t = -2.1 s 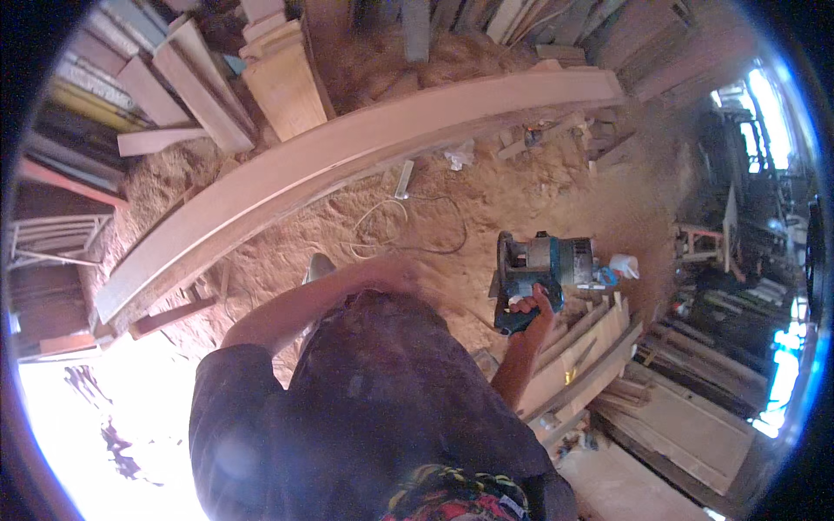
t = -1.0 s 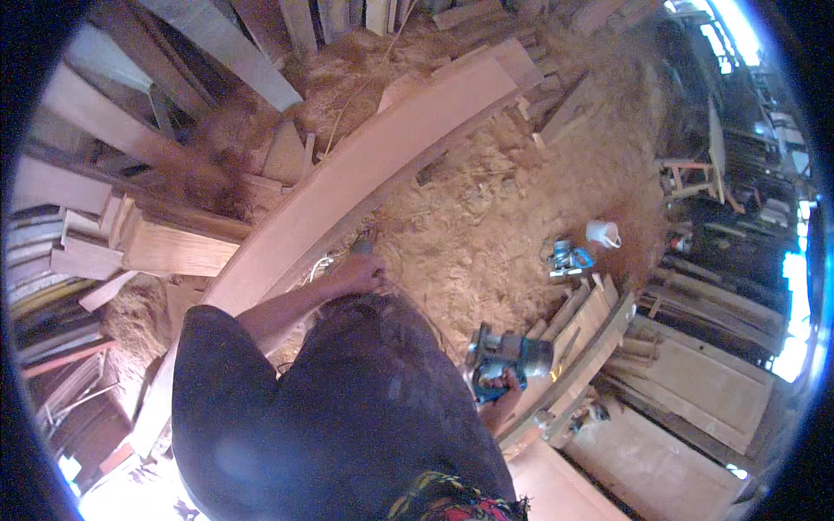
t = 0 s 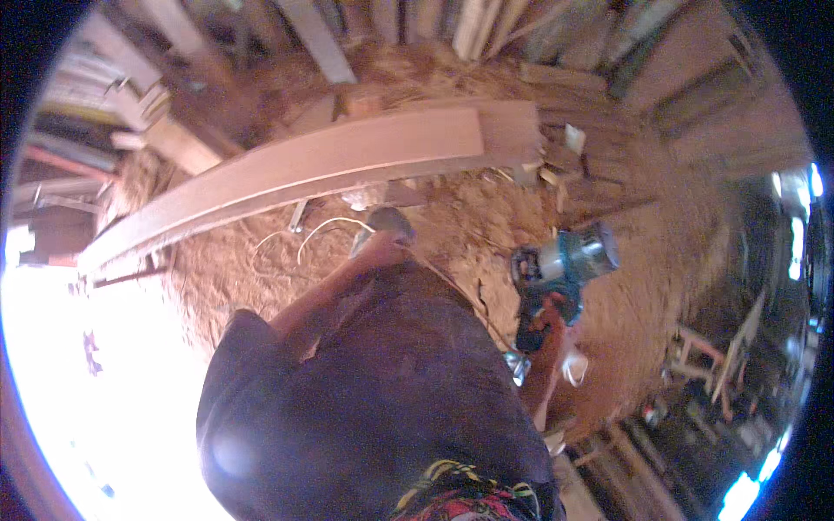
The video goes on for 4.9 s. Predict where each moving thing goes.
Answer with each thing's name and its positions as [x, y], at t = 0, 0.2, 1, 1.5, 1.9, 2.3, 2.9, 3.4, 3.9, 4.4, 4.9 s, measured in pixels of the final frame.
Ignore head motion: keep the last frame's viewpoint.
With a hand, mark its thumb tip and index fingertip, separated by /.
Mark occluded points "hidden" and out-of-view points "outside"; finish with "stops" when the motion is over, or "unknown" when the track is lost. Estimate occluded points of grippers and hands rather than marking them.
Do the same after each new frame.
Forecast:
blue and silver electric router: [560, 267] [576, 219] [636, 182] [623, 160] [617, 169] [623, 184] [570, 121] [541, 121] [520, 121] [462, 126] [374, 124]
left hand: [409, 254]/[407, 248] [426, 255]/[422, 248] [372, 293]/[389, 300] [474, 278]/[477, 258] [466, 224]/[429, 240] [439, 201]/[399, 231] [426, 202]/[393, 235] [432, 194]/[400, 230] [439, 195]/[406, 228] [389, 235]/[355, 259] [282, 221]/[262, 242]
right hand: [547, 303]/[552, 295] [576, 263]/[576, 252] [667, 241]/[662, 224] [665, 211]/[658, 199] [659, 219]/[654, 208] [661, 237]/[656, 225] [632, 172]/[622, 161] [602, 164]/[600, 156] [582, 162]/[581, 156] [541, 164]/[538, 156] [453, 152]/[449, 144]

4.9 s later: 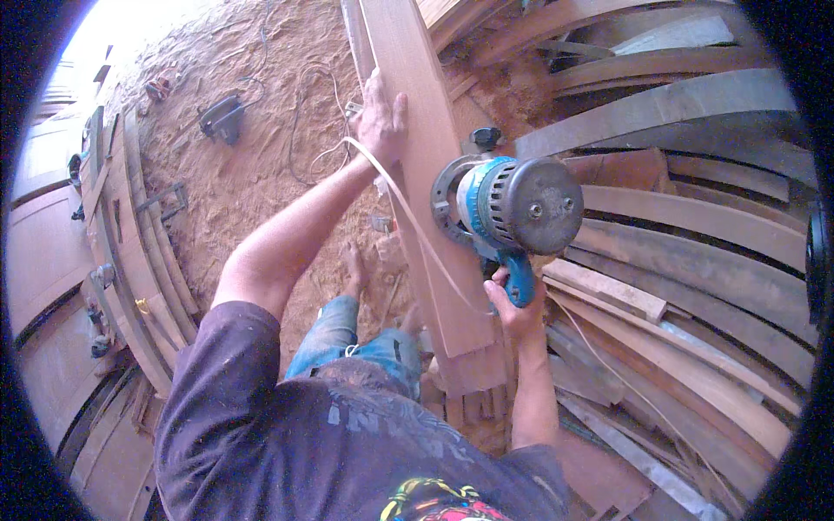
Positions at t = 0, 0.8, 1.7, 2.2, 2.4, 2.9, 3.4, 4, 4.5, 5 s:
blue and silver electric router: [513, 206] [475, 59] outside outside outside outside outside outside outside outside
left hand: [404, 98]/[376, 72] [405, 107]/[379, 81] [347, 120]/[367, 106] outside outside outside outside outside outside outside
right hand: [489, 286]/[496, 281] [464, 139]/[472, 126] [425, 28]/[431, 24] outside outside outside outside outside outside outside

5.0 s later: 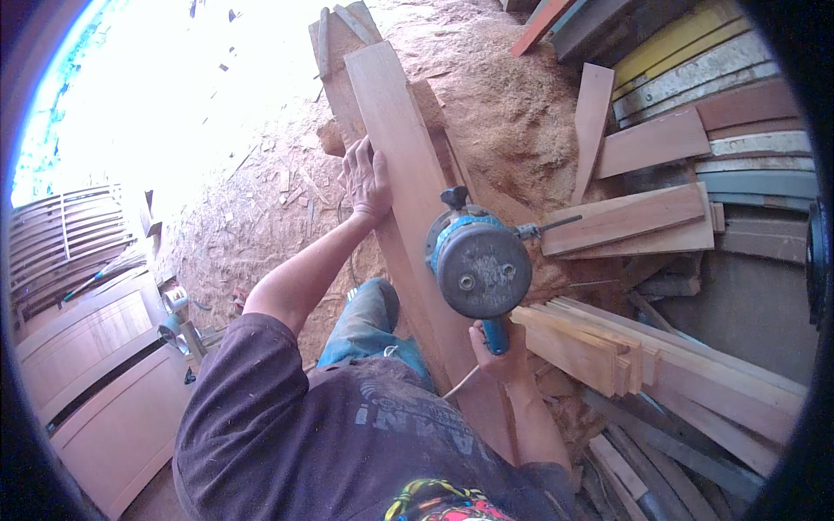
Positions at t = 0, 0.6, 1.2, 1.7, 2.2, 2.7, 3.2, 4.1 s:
blue and silver electric router: [478, 263] [447, 129] [431, 86] [541, 229] [458, 477] [371, 455] [382, 425] [394, 389]
left hand: [382, 154]/[371, 136] [391, 167]/[372, 145] [394, 176]/[374, 151] [399, 160]/[380, 140] [404, 124]/[383, 105] [497, 225]/[506, 197] [503, 447]/[537, 454] [507, 450]/[542, 454]
right hand: [471, 328]/[480, 327] [446, 208]/[449, 204] [430, 160]/[439, 147] [478, 288]/[502, 282] [419, 476]/[427, 481] [371, 455]/[365, 453] [376, 419]/[372, 419] [369, 390]/[368, 392]

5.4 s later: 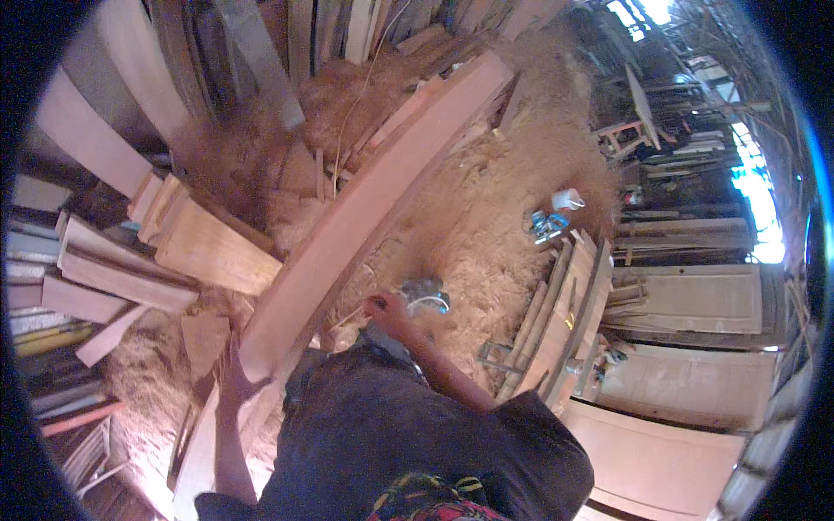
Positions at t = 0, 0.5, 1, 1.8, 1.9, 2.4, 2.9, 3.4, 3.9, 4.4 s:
long mortised wooden plank: [341, 241] [313, 271] [320, 296] [303, 320] [303, 307] [297, 278] [296, 267] [294, 281] [303, 309] [286, 304]
left hand: [274, 379]/[233, 330] [276, 372]/[234, 331] [275, 381]/[238, 361] [284, 370]/[270, 363] [282, 364]/[269, 357] [269, 349]/[254, 338] [270, 343]/[252, 333] [263, 345]/[246, 332] [268, 366]/[240, 342] [273, 384]/[249, 363]
right hand: [366, 305]/[369, 301] [329, 277]/[340, 271] [350, 277]/[351, 259] [369, 250]/[358, 243] [370, 243]/[356, 239] [352, 219]/[331, 212] [357, 205]/[332, 201] [347, 212]/[331, 208] [358, 225]/[346, 203] [372, 204]/[358, 202]

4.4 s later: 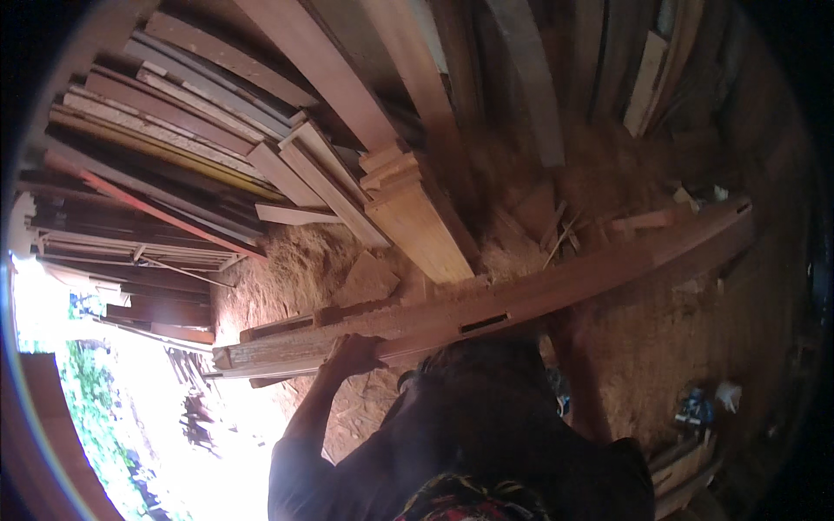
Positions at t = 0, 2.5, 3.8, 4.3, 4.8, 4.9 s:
long mortised wooden plank: [450, 323] [588, 119] outside [477, 43] stops
left hand: [387, 368]/[384, 340] [598, 163]/[584, 118] [435, 300]/[431, 305] [436, 296]/[430, 301] [382, 65]/[355, 57] [371, 33]/[335, 30]

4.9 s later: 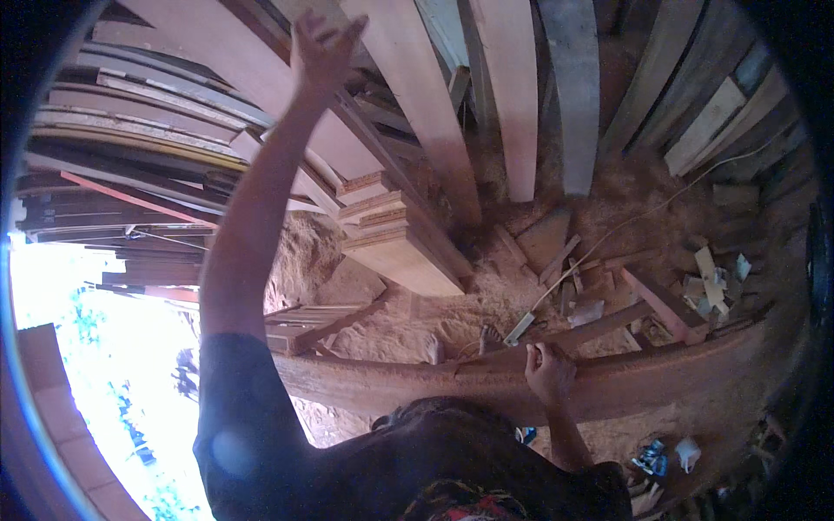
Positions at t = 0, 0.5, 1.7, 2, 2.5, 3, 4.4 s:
long mortised wooden plank with small holes: [410, 78] [398, 81] [254, 121] [236, 119] [202, 225] [278, 397] [450, 379]
left hand: [356, 28]/[311, 16] [331, 9]/[325, 2] [187, 124]/[200, 103] [203, 150]/[224, 122] [175, 316]/[200, 217] [186, 409]/[172, 331] [319, 399]/[336, 380]
right hand: [531, 346]/[536, 346] [530, 349]/[536, 350] [527, 344]/[533, 343] [527, 342]/[532, 340] [493, 309]/[511, 280] [449, 287]/[444, 274] [492, 423]/[497, 387]

